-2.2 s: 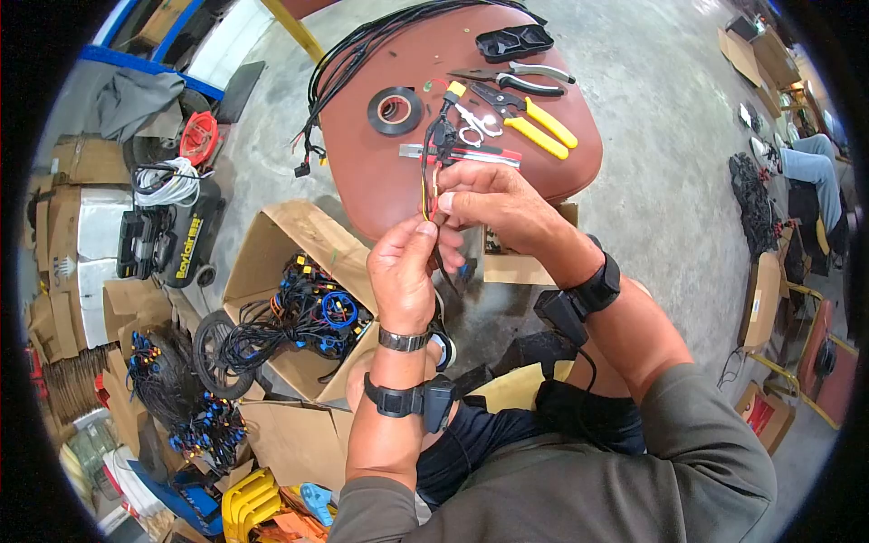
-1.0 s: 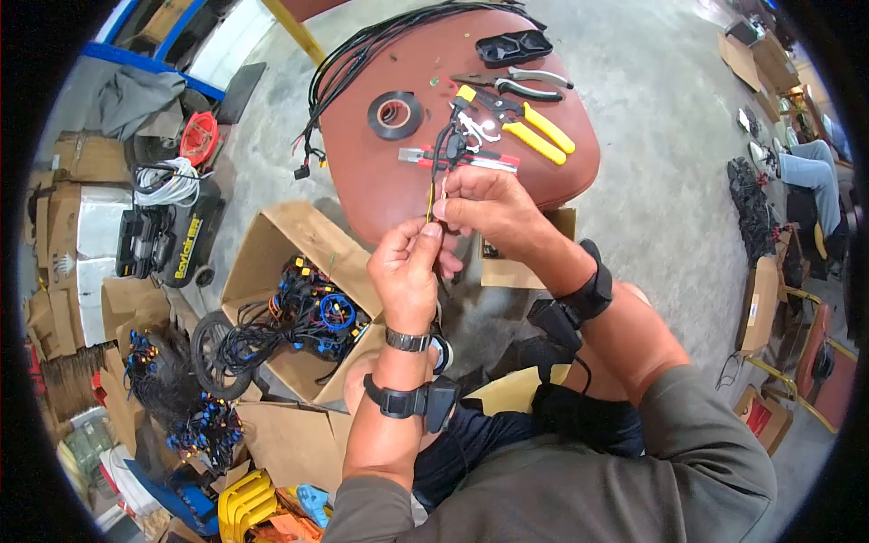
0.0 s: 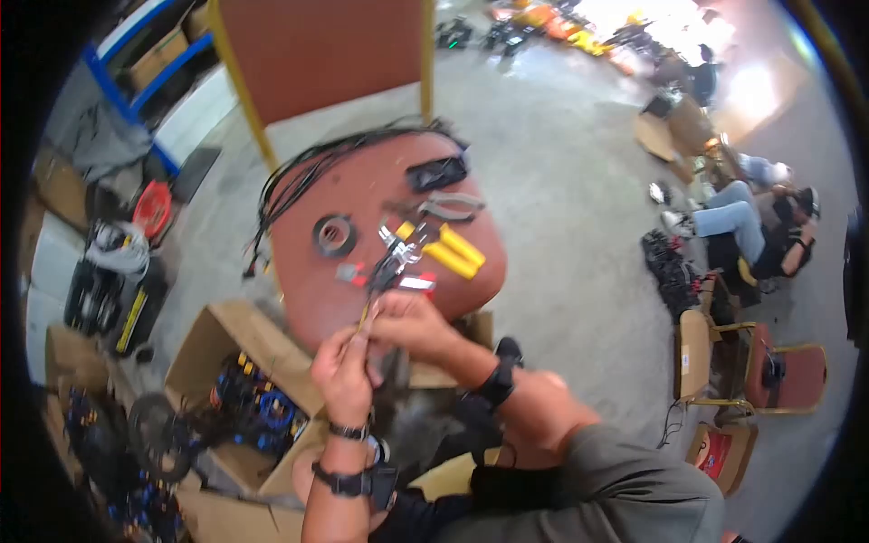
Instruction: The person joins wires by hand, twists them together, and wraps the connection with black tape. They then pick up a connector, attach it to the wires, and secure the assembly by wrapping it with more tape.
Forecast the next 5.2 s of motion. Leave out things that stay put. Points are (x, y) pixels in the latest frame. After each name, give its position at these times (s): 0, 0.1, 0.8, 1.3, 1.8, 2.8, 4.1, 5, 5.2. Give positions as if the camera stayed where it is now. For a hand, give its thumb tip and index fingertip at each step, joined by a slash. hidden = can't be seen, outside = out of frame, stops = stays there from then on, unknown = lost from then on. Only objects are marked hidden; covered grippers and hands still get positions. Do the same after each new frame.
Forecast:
left hand: (358, 335)/(363, 330) (358, 335)/(363, 328) (363, 334)/(368, 328) (373, 332)/(376, 336) (389, 342)/(390, 327) (372, 335)/(371, 325) (368, 334)/(372, 328) (375, 336)/(369, 327) (377, 337)/(369, 326)
right hand: (367, 324)/(366, 324) (367, 325)/(371, 326) (370, 319)/(370, 318) (370, 321)/(374, 321) (382, 307)/(388, 311) (386, 292)/(378, 301) (388, 288)/(383, 300) (375, 304)/(377, 307) (375, 303)/(377, 305)

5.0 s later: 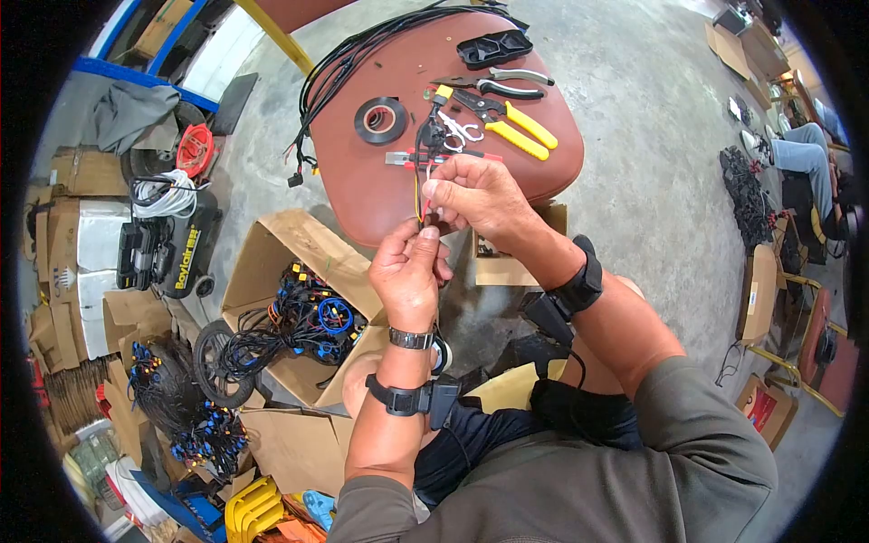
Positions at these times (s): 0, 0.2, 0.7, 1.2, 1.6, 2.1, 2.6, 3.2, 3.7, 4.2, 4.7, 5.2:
short black wiring harness with yellow connector: (430, 137) (433, 137) (441, 136) (434, 135) (445, 138) (445, 140) (453, 144) (452, 143) (427, 137) (438, 139) (433, 141) (381, 140)
right hand: (427, 189)/(431, 193) (427, 188)/(431, 192) (436, 179)/(437, 179) (438, 171)/(428, 182) (445, 164)/(443, 162) (443, 168)/(441, 159) (447, 170)/(447, 169) (437, 180)/(437, 190) (438, 175)/(428, 182) (435, 176)/(441, 196) (437, 177)/(433, 198) (458, 151)/(443, 158)

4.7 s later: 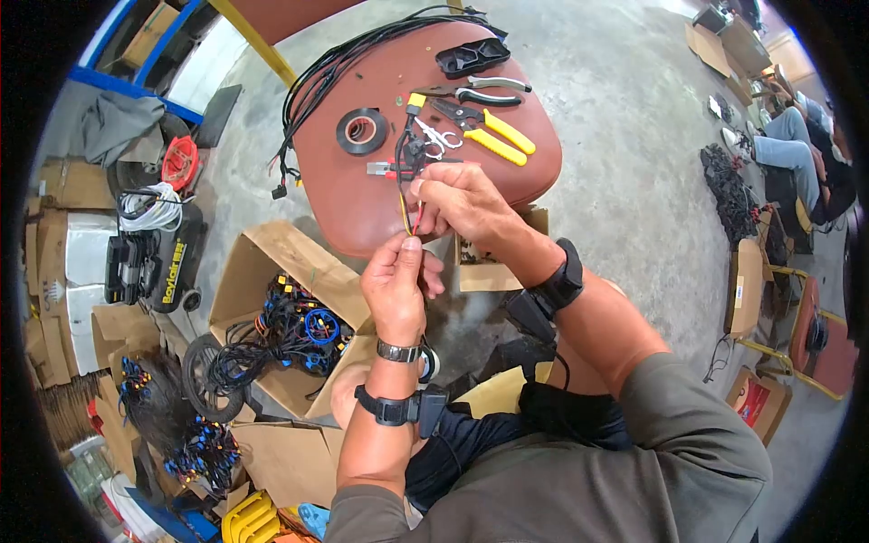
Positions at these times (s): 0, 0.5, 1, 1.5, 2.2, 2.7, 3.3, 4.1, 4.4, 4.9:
short black wiring harness with yellow connector: (413, 151) (362, 150) (403, 154) (423, 153) (409, 143) (417, 144) (384, 122) (458, 166) (435, 197) (430, 202)
left hand: (413, 239)/(420, 234) (371, 236)/(383, 233) (399, 240)/(401, 236) (412, 237)/(411, 232) (399, 230)/(413, 229) (398, 229)/(417, 231) (372, 206)/(396, 199) (417, 223)/(424, 218) (415, 219)/(425, 226) (411, 218)/(418, 217)
right hand: (417, 186)/(413, 206) (436, 159)/(423, 167) (403, 207)/(401, 210) (424, 198)/(425, 208) (412, 183)/(407, 199) (395, 209)/(397, 223) (408, 203)/(395, 204) (452, 141)/(431, 135) (422, 193)/(409, 186) (426, 215)/(415, 207)

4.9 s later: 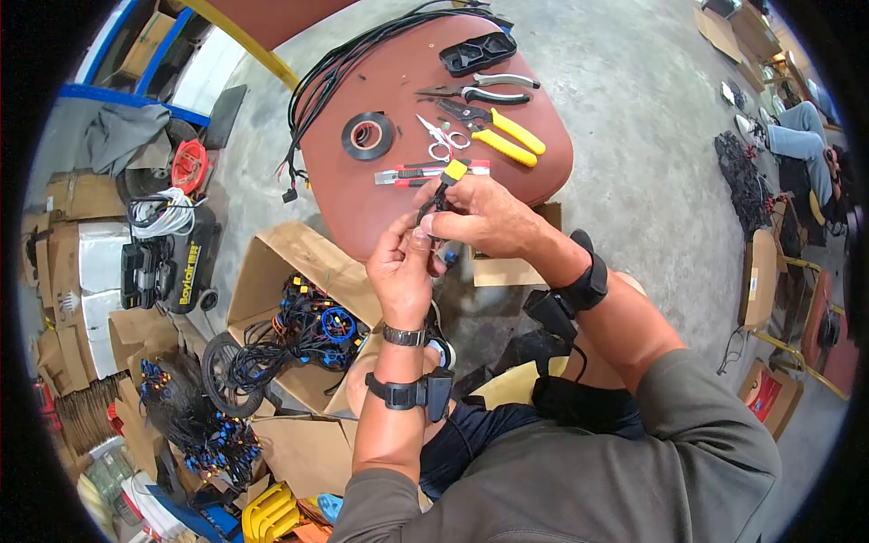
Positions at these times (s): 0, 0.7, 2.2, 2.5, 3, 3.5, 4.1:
short black wiring harness with yellow connector: (439, 210) (422, 213) (405, 270) (405, 272) (411, 259) (421, 259) (396, 249)
left hand: (420, 226)/(427, 224) (398, 224)/(409, 218) (390, 276)/(388, 258) (393, 274)/(390, 262) (412, 261)/(408, 253) (427, 267)/(420, 249) (384, 259)/(381, 232)
right hand: (434, 227)/(423, 216) (421, 232)/(414, 234) (403, 294)/(397, 260) (400, 300)/(396, 273) (412, 257)/(401, 243) (417, 235)/(411, 229) (419, 256)/(409, 247)

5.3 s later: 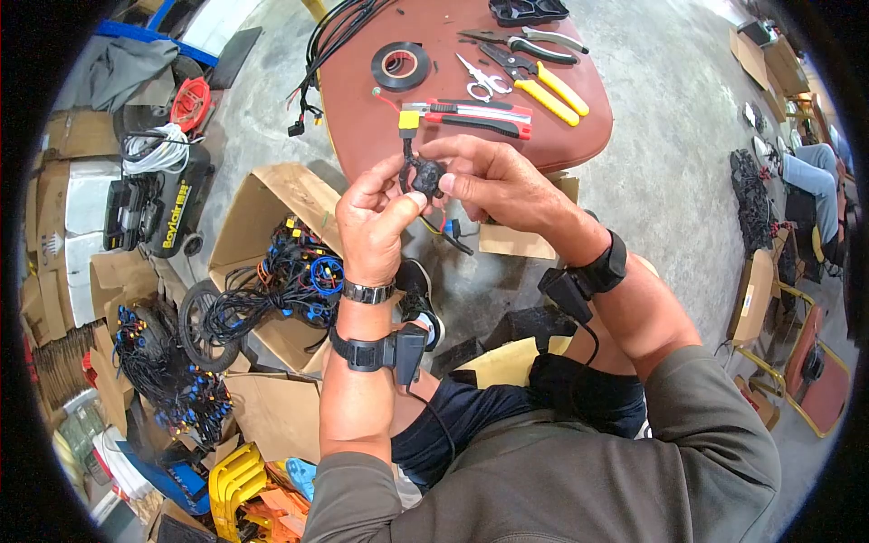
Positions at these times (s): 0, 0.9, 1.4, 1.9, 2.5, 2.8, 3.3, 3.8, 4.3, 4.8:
short black wiring harness with yellow connector: (425, 178) (421, 175) (423, 178) (439, 182) (443, 197) (441, 199) (442, 174) (437, 163) (438, 172) (447, 180)
left hand: (417, 198)/(412, 154) (426, 186)/(411, 153) (421, 181)/(412, 159) (421, 180)/(420, 162) (428, 179)/(430, 179) (427, 181)/(433, 181) (436, 185)/(430, 155) (424, 185)/(420, 163) (427, 188)/(422, 166) (429, 181)/(428, 170)
right hand: (446, 181)/(425, 166) (449, 199)/(421, 160) (453, 202)/(442, 171) (455, 213)/(461, 180) (455, 227)/(470, 208) (451, 226)/(468, 205) (453, 190)/(459, 173) (450, 184)/(466, 171) (452, 194)/(452, 169) (443, 209)/(466, 170)

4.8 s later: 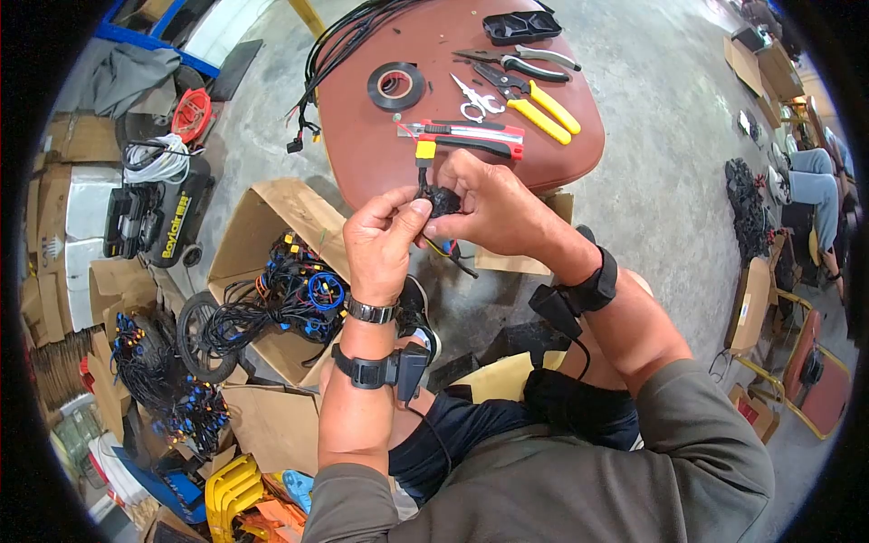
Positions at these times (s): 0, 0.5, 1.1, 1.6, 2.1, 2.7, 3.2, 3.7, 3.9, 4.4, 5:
short black wiring harness with yellow connector: (440, 201) (439, 208) (429, 202) (430, 199) (430, 200) (429, 200) (426, 199) (432, 205) (435, 201) (435, 196) (422, 199)
left hand: (423, 203)/(422, 191) (423, 205)/(422, 195) (415, 206)/(414, 192) (421, 215)/(417, 188) (420, 216)/(419, 186) (419, 216)/(418, 190) (417, 210)/(417, 187) (415, 193)/(418, 183) (422, 191)/(422, 185) (411, 180)/(408, 172) (406, 186)/(400, 174)
right hand: (436, 230)/(458, 192) (431, 233)/(448, 193) (438, 218)/(440, 198) (443, 202)/(426, 194) (440, 201)/(440, 210) (440, 204)/(443, 211) (438, 205)/(445, 207) (446, 212)/(436, 203) (448, 214)/(443, 208) (456, 210)/(455, 218) (418, 203)/(403, 202)

